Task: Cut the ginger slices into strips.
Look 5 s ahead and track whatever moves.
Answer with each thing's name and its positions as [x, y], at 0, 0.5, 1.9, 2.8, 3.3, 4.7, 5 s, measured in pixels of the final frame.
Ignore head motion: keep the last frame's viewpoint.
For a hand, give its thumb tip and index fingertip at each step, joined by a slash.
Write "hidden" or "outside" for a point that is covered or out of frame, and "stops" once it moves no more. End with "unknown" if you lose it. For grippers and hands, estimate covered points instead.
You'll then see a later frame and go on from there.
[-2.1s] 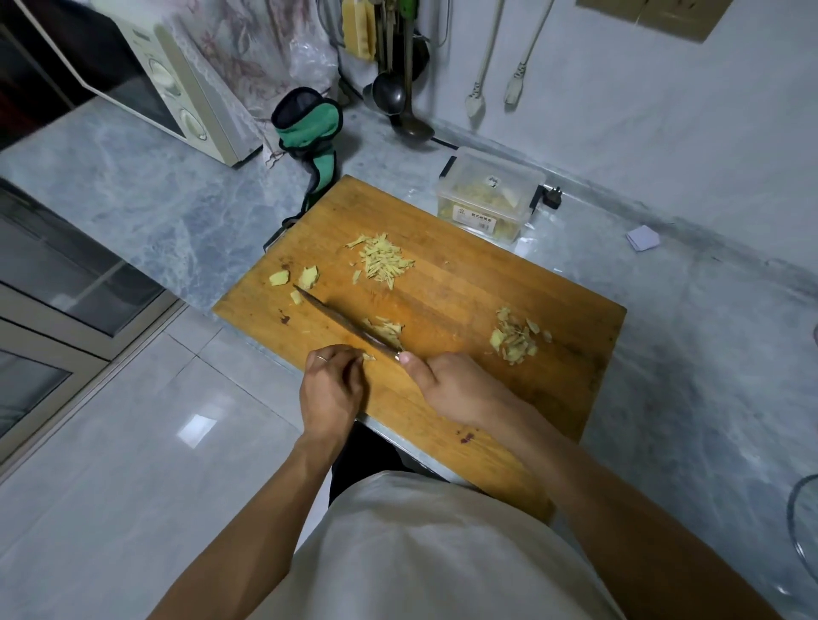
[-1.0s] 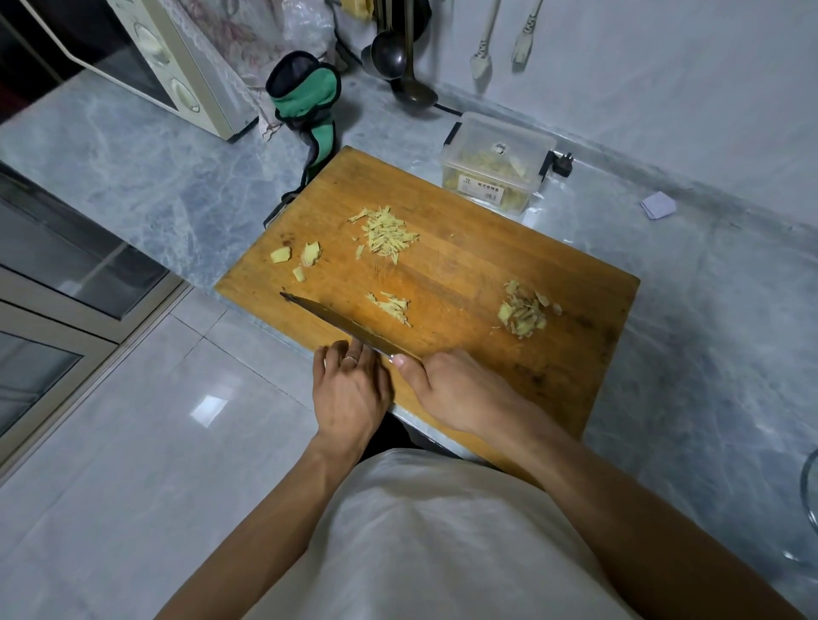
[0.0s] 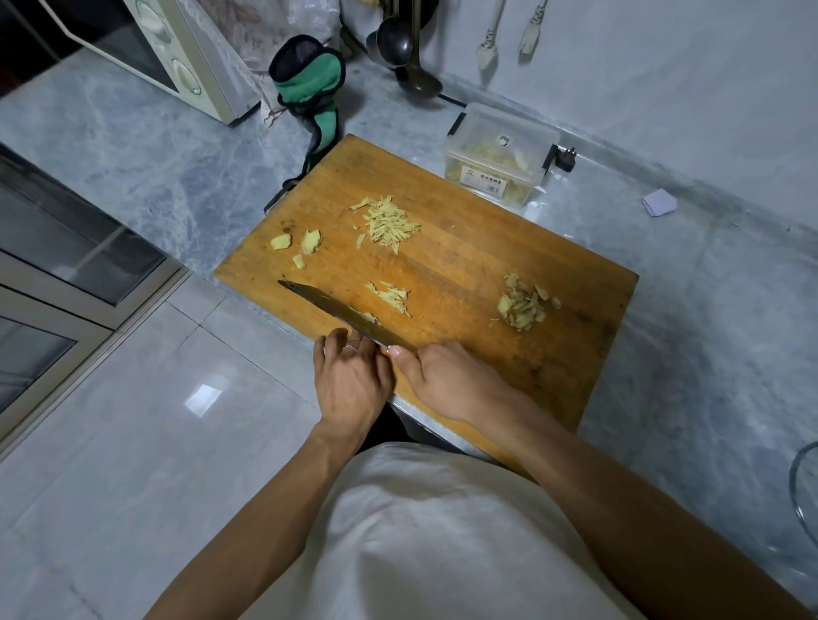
kitchen cleaver: [351, 320] [355, 319] [357, 314] [358, 312] [356, 315] [410, 321] [449, 279]
left hand: [374, 355]/[367, 365] [372, 356]/[367, 362] [372, 354]/[370, 338] [372, 358]/[370, 339] [368, 353]/[370, 333] [397, 255]/[401, 252] [365, 248]/[368, 238]
right hand: [393, 341]/[427, 385] [399, 341]/[437, 388] [400, 333]/[438, 385] [400, 333]/[435, 386] [399, 334]/[433, 386] [443, 356]/[488, 349] [473, 314]/[512, 337]

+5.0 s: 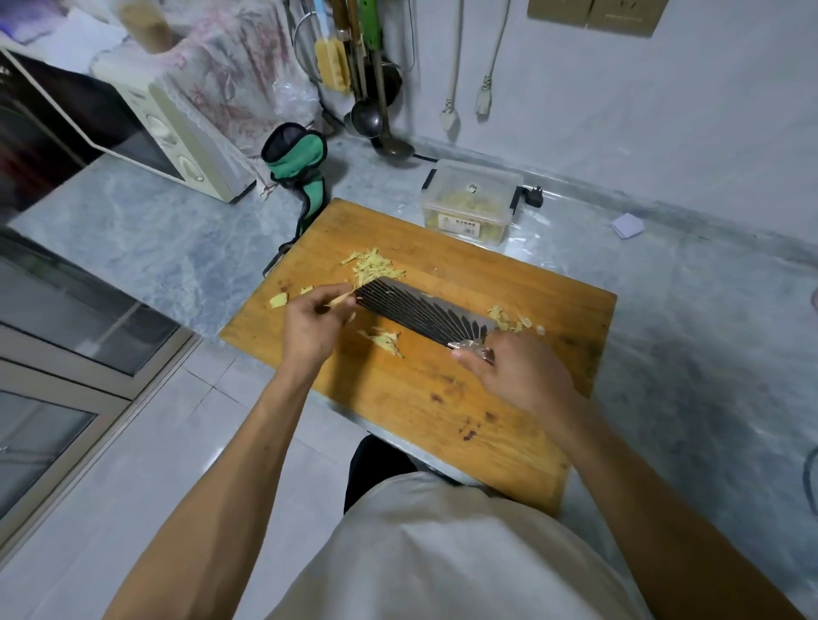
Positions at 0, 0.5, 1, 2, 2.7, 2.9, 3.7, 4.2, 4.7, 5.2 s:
kitchen cleaver: [428, 318] [429, 297] [429, 266] [429, 265] [386, 276] [380, 276] [396, 279] [394, 293] [398, 295] [391, 292]
small bunch of ginger strips: [383, 341] [390, 346] [380, 285] hidden hidden hidden hidden hidden hidden hidden
thin ginger slice: [305, 290] [305, 290] [305, 290] [305, 290] [305, 290] [305, 290] [299, 304] [319, 333] [326, 361] [314, 359]
left hand: [351, 298]/[353, 289] [386, 361]/[398, 346] [373, 290]/[383, 278] [344, 289]/[358, 275] [302, 315]/[294, 308] [291, 321]/[297, 314] [295, 307]/[299, 309] [313, 339]/[313, 328] [312, 358]/[321, 345] [269, 313]/[275, 303]
right hand: [454, 348]/[494, 366] [454, 326]/[490, 358] [456, 292]/[488, 328] [455, 293]/[481, 331] [417, 304]/[445, 345] [411, 305]/[436, 348] [421, 309]/[440, 353] [421, 323]/[442, 365] [425, 326]/[445, 370] [418, 325]/[440, 366]

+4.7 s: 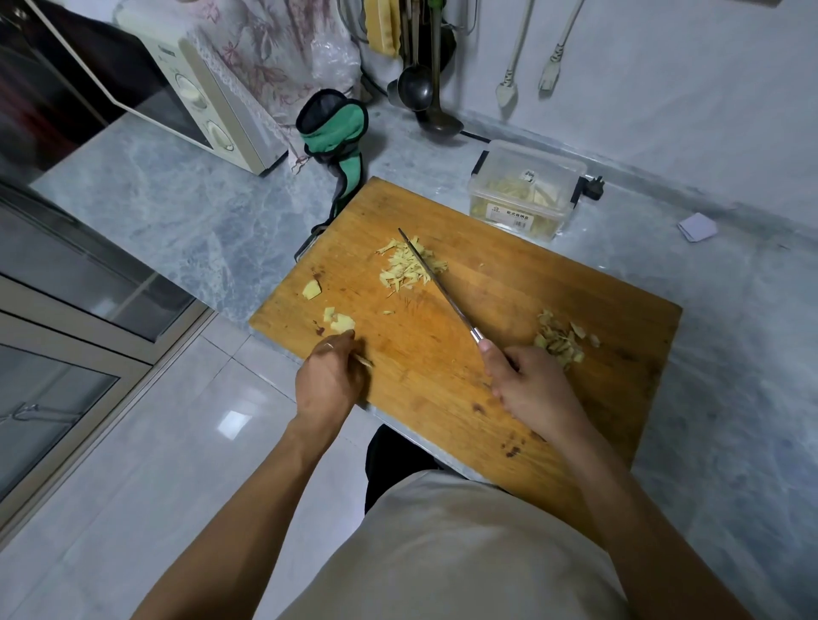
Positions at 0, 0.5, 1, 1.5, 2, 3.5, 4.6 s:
kitchen cleaver: [449, 299] [441, 295] [442, 293] [460, 310] [475, 287] [492, 291] [494, 293]
thick ginger slice stack: [311, 289] [311, 290] [345, 300] [404, 349] [452, 359] [485, 377] [437, 374]
left hand: [347, 356]/[356, 341] [303, 304]/[309, 293] [345, 302]/[349, 295] [396, 348]/[403, 349] [447, 362]/[452, 353] [424, 364]/[430, 364] [431, 374]/[431, 367]
right hand: [479, 338]/[494, 383] [472, 336]/[489, 379] [473, 332]/[487, 376] [489, 348]/[500, 394] [466, 371]/[486, 368] [491, 380]/[503, 373] [484, 378]/[504, 374]

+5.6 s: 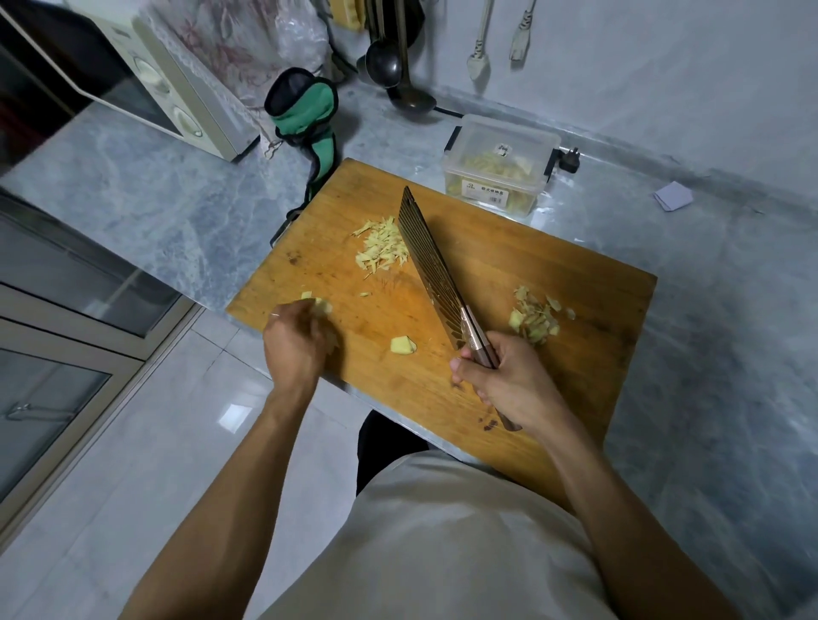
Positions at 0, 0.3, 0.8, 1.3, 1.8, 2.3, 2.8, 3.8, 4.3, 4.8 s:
kitchen cleaver: [440, 284] [421, 281] [431, 278] [438, 289] [435, 325] [433, 308] [427, 340] [408, 340] [402, 335] [404, 343]
small ginger slice: [307, 297] [308, 297] [384, 335] hidden hidden hidden hidden hidden hidden hidden
thin ginger slice: [328, 340] [328, 340] [328, 340] [328, 340] [328, 340] [328, 326] stops
left hand: [311, 318]/[315, 301] [305, 294]/[306, 290] [381, 335]/[387, 330] [408, 349]/[405, 343] [410, 349]/[401, 355] [352, 368]/[355, 346] [410, 351]/[404, 370] unknown
right hand: [450, 362]/[461, 361] [438, 356]/[449, 357] [444, 353]/[454, 353] [459, 361]/[470, 370] [478, 356]/[497, 397] [476, 346]/[488, 387] [473, 365]/[491, 407] [452, 346]/[489, 394] [451, 350]/[498, 393] [451, 352]/[498, 400]

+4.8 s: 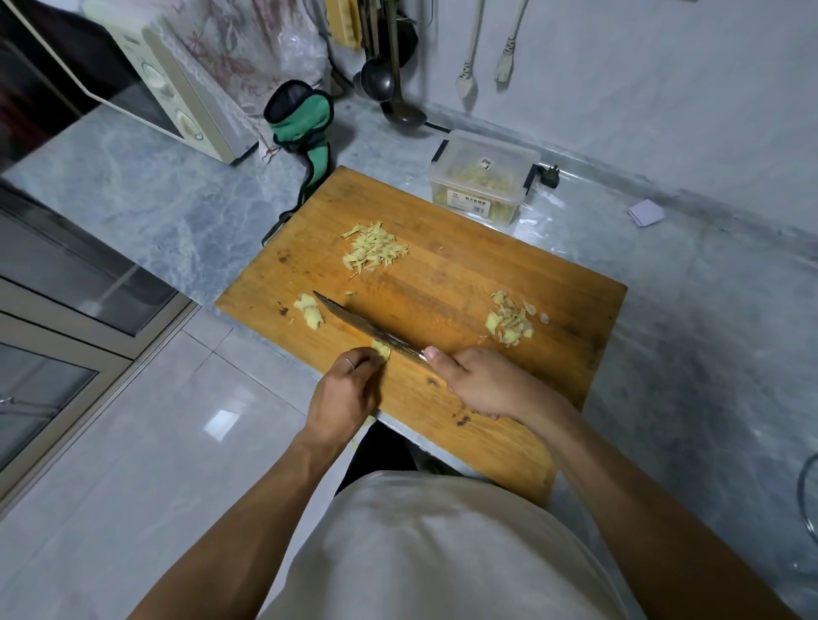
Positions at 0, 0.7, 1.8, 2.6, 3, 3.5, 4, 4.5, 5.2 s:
kitchen cleaver: [380, 335] [375, 348] stops
right hand: [425, 345]/[467, 391] [418, 363]/[459, 404] [416, 369]/[456, 412] stops

